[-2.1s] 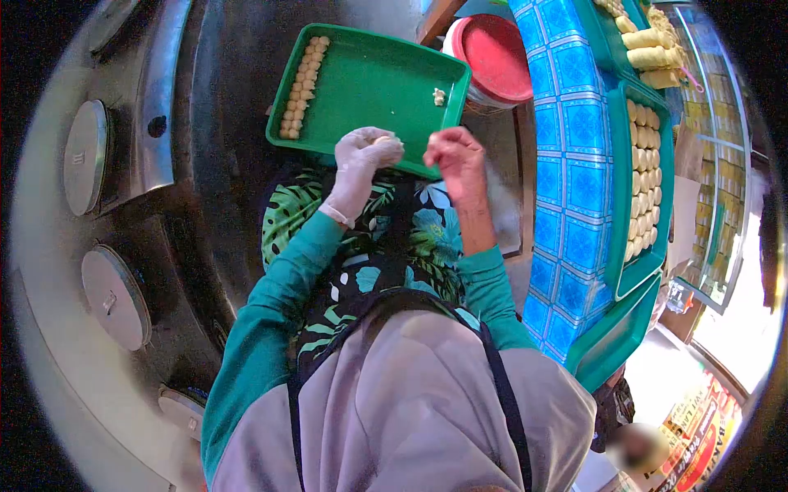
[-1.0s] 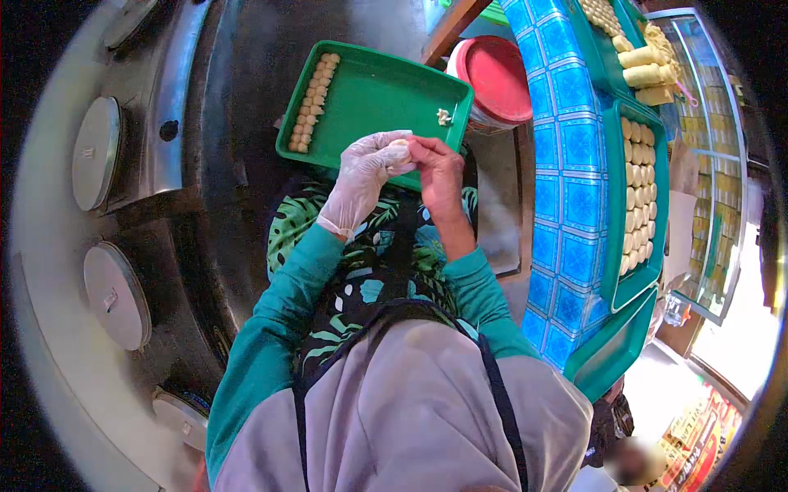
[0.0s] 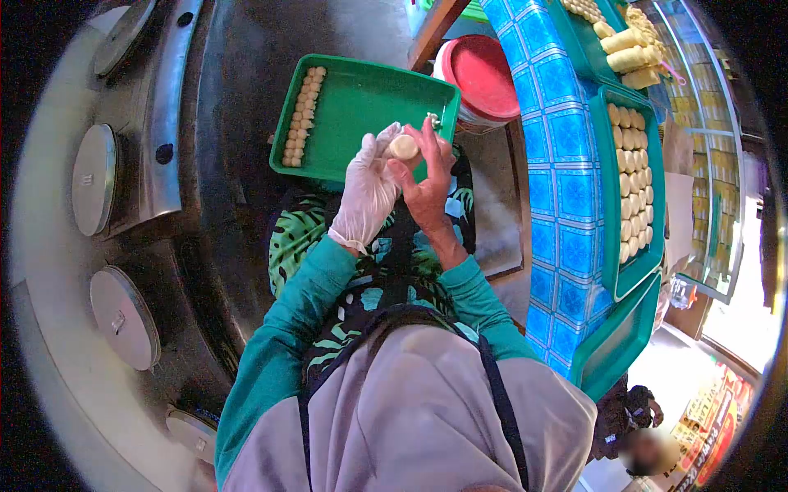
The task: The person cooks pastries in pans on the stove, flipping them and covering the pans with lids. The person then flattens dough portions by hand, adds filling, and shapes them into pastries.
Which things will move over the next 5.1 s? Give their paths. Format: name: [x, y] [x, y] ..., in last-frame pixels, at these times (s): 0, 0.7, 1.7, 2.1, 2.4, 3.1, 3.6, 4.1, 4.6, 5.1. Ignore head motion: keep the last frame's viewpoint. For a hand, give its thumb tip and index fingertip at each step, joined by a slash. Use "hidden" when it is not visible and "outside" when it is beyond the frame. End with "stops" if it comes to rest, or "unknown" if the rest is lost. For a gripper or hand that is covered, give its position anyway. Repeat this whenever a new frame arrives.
round filled pastry: [403, 148] [402, 177] [422, 164] [418, 159] [438, 167] [659, 254] [654, 251] stops
left hand: [371, 135]/[399, 127] [371, 132]/[406, 139] [408, 153]/[420, 147] [422, 156]/[422, 140] [440, 173]/[442, 157] [292, 132]/[324, 129] [279, 138]/[309, 134] [303, 139]/[320, 135] [328, 140]/[333, 134] [328, 137]/[333, 131]
right hand: [396, 160]/[429, 121] [391, 188]/[403, 133] [410, 175]/[433, 140] [424, 175]/[449, 148] [448, 179]/[441, 170] [662, 249]/[666, 249] [660, 253]/[661, 251] [675, 226]/[678, 232] [605, 13]/[600, 9] [566, 6]/outside

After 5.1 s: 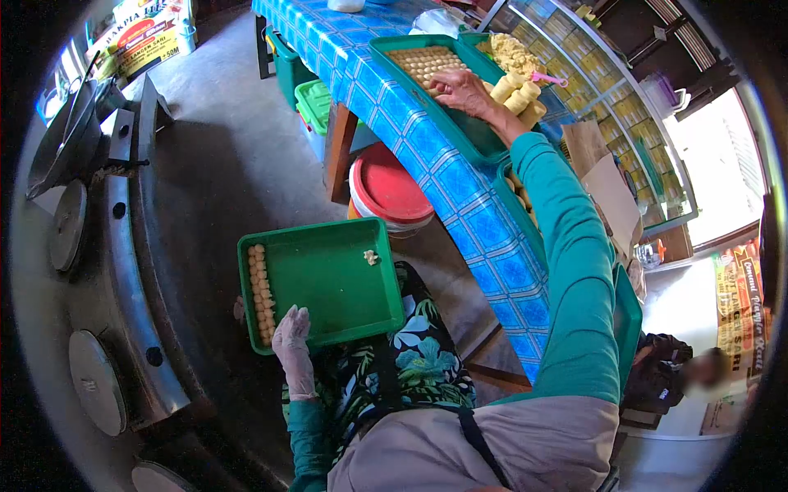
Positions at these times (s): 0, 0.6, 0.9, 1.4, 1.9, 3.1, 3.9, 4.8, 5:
pale dough portion: hidden hidden hidden [252, 255] [325, 230] [341, 293] [333, 293] stops
left hand: [293, 317]/[294, 307] [287, 322]/[292, 311] [264, 334]/[272, 323] [231, 360]/[239, 342] [231, 360]/[235, 342] [237, 357]/[240, 339] [343, 319]/[325, 296] [331, 329]/[328, 320] [332, 327]/[329, 317]
right hand: [438, 96]/[432, 87] [428, 63]/[425, 57] [304, 126]/[301, 123] [249, 248]/[258, 254] [332, 221]/[328, 218] [341, 291]/[342, 291] [343, 286]/[336, 281] [315, 262]/[290, 256] [307, 270]/[282, 264]

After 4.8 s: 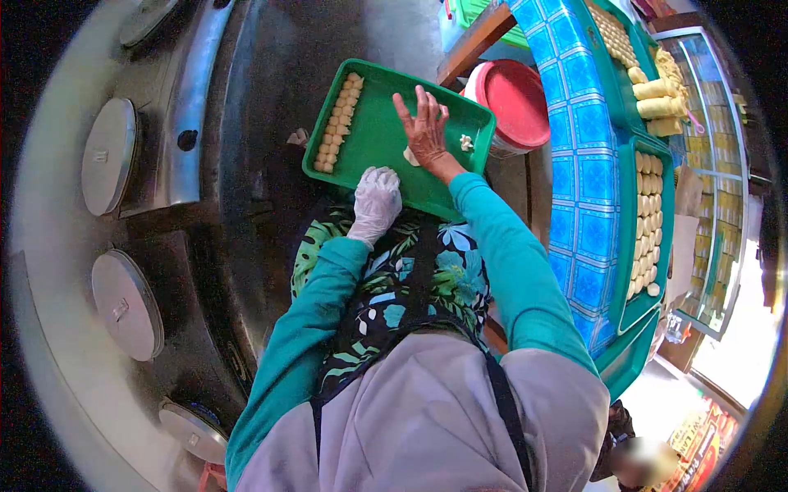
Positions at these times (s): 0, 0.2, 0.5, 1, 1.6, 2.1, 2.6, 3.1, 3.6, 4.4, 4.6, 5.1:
yellow filling disc: hidden hidden hidden hidden hidden hidden hidden hidden hidden [520, 42] [439, 110] [454, 132]
yellow filling disc: hidden hidden hidden hidden hidden hidden hidden hidden hidden [514, 47] [436, 115] [439, 122]
left hand: [393, 188]/[395, 177] [394, 186]/[397, 176] [405, 182]/[403, 160] [419, 186]/[414, 156] [393, 182]/[400, 163] [394, 182]/[400, 166] [416, 185]/[414, 154] [430, 182]/[429, 152] [419, 186]/[416, 156] [435, 176]/[428, 143] [415, 169]/[408, 139] [410, 160]/[406, 134]
right hand: [414, 117]/[395, 95] [401, 119]/[382, 98] [442, 143]/[429, 123] [446, 173]/[427, 154] [428, 161]/[413, 141] [425, 168]/[404, 150] [440, 181]/[422, 160] [594, 92]/[590, 82] [676, 93]/[690, 96] [519, 48]/[518, 40] [429, 113]/[441, 94] [441, 141]/[459, 118]

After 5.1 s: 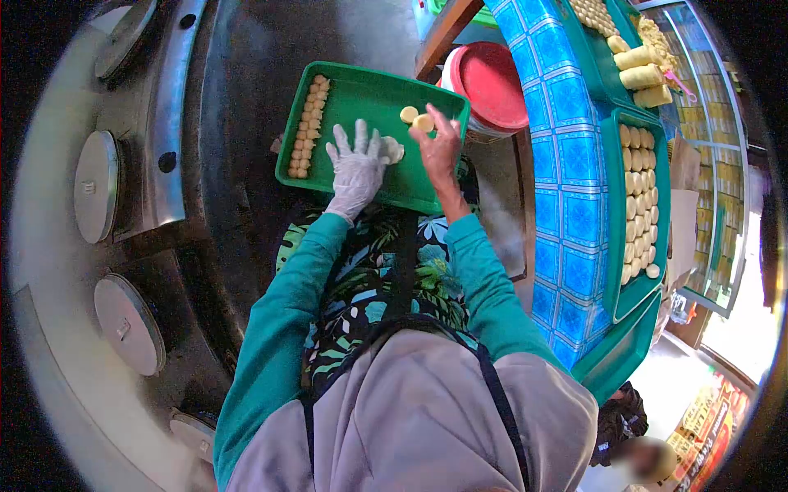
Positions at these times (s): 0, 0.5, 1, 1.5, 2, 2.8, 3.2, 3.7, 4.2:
pale dough portion: [390, 150] [387, 150] [388, 148] [387, 149] [398, 158] [386, 162] [407, 180] [407, 201] [410, 197]
yellow filling disc: [424, 123] [392, 150] [389, 148] [386, 152] [397, 159] [405, 168] [410, 174] hidden hidden
left hand: [382, 157]/[374, 130] [376, 153]/[369, 156] [376, 146]/[370, 138] [374, 149]/[373, 149] [392, 148]/[397, 146] [388, 155]/[389, 152] [404, 174]/[412, 170] [414, 198]/[415, 175] [410, 178]/[412, 163]
right hand: [411, 133]/[427, 108] [403, 153]/[401, 136] [387, 151]/[393, 143] [386, 149]/[389, 146] [400, 151]/[395, 146] [390, 172]/[397, 159] [423, 174]/[414, 168] [418, 196]/[410, 183] [424, 199]/[416, 176]

